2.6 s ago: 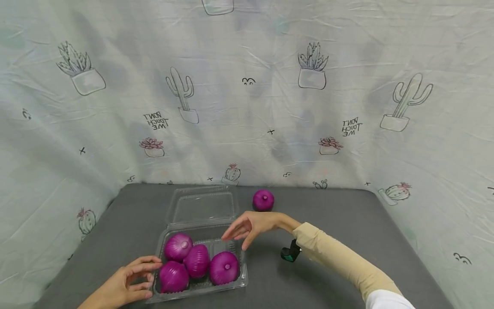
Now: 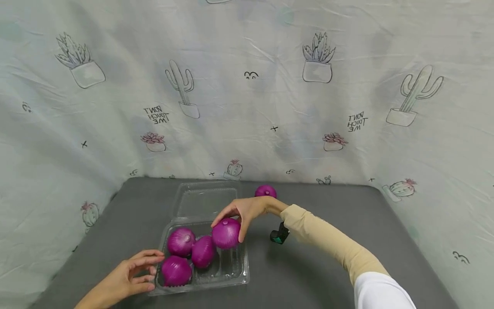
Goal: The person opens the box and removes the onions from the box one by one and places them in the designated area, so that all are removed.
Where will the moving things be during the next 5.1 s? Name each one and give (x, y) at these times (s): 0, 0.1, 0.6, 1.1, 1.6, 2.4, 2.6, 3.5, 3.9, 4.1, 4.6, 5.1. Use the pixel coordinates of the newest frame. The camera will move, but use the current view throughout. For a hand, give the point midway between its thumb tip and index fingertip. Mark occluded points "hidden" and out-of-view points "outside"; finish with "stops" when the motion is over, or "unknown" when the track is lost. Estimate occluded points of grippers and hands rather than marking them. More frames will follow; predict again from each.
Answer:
purple onion: (226, 233) (228, 229) (241, 224) (252, 222) (265, 234) (292, 229) (296, 228) (299, 206) (298, 195) stops
right hand: (223, 237) (224, 232) (235, 227) (242, 226) (255, 238) (283, 234) (288, 232) (291, 207) (291, 195) stops

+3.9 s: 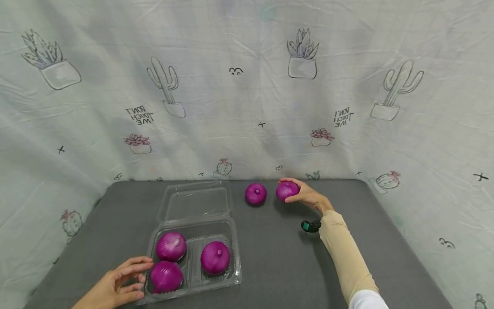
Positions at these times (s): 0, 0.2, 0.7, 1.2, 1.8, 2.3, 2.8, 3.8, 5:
right hand: (280, 192) (279, 191) (278, 190) (278, 192) (276, 192) (277, 192) (276, 191) (291, 189) (308, 209)

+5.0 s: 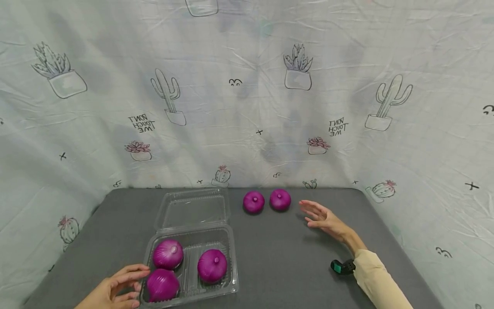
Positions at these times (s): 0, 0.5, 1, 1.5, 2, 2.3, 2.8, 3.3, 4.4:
purple onion: (212, 266) (212, 266) (212, 266) (212, 266) (212, 266) (212, 266) (212, 263) (197, 273) (199, 274)
right hand: (305, 215) (285, 230) (266, 236) (241, 235) (220, 241) (209, 245) (204, 255) (201, 258) (193, 278)

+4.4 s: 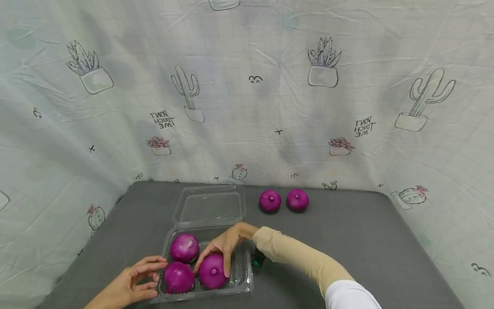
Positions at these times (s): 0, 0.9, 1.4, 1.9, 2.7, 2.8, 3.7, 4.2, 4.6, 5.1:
purple onion: (214, 271) (221, 235) (235, 224) (247, 225) (266, 241) (271, 240) (309, 255) (326, 246) (330, 237) (339, 224)
right hand: (207, 276) (215, 243) (225, 228) (237, 228) (258, 246) (263, 246) (299, 258) (318, 249) (323, 241) (332, 227)

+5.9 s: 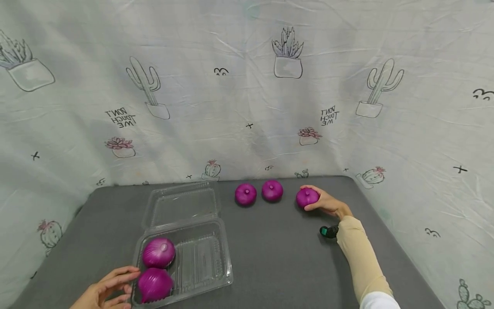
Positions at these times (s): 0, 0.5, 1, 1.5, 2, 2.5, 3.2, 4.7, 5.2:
purple onion: (307, 198) (304, 195) (299, 192) stops
right hand: (300, 200) (298, 195) (294, 193) (294, 192) (294, 191) (293, 191) (294, 193) (303, 191) (315, 193)

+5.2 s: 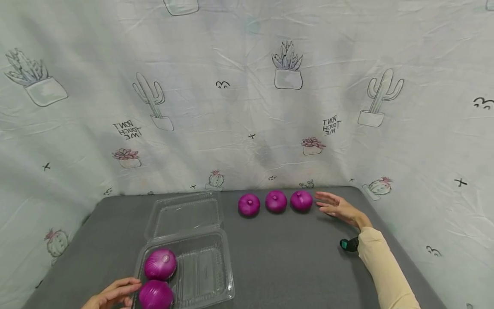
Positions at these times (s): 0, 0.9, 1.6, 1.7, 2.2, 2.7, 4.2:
left hand: (124, 294) (127, 299) (121, 293) (124, 295) (127, 300) (129, 301) (131, 301)
right hand: (319, 203) (302, 214) (248, 250) (239, 253) (209, 261) (180, 277) (158, 297)

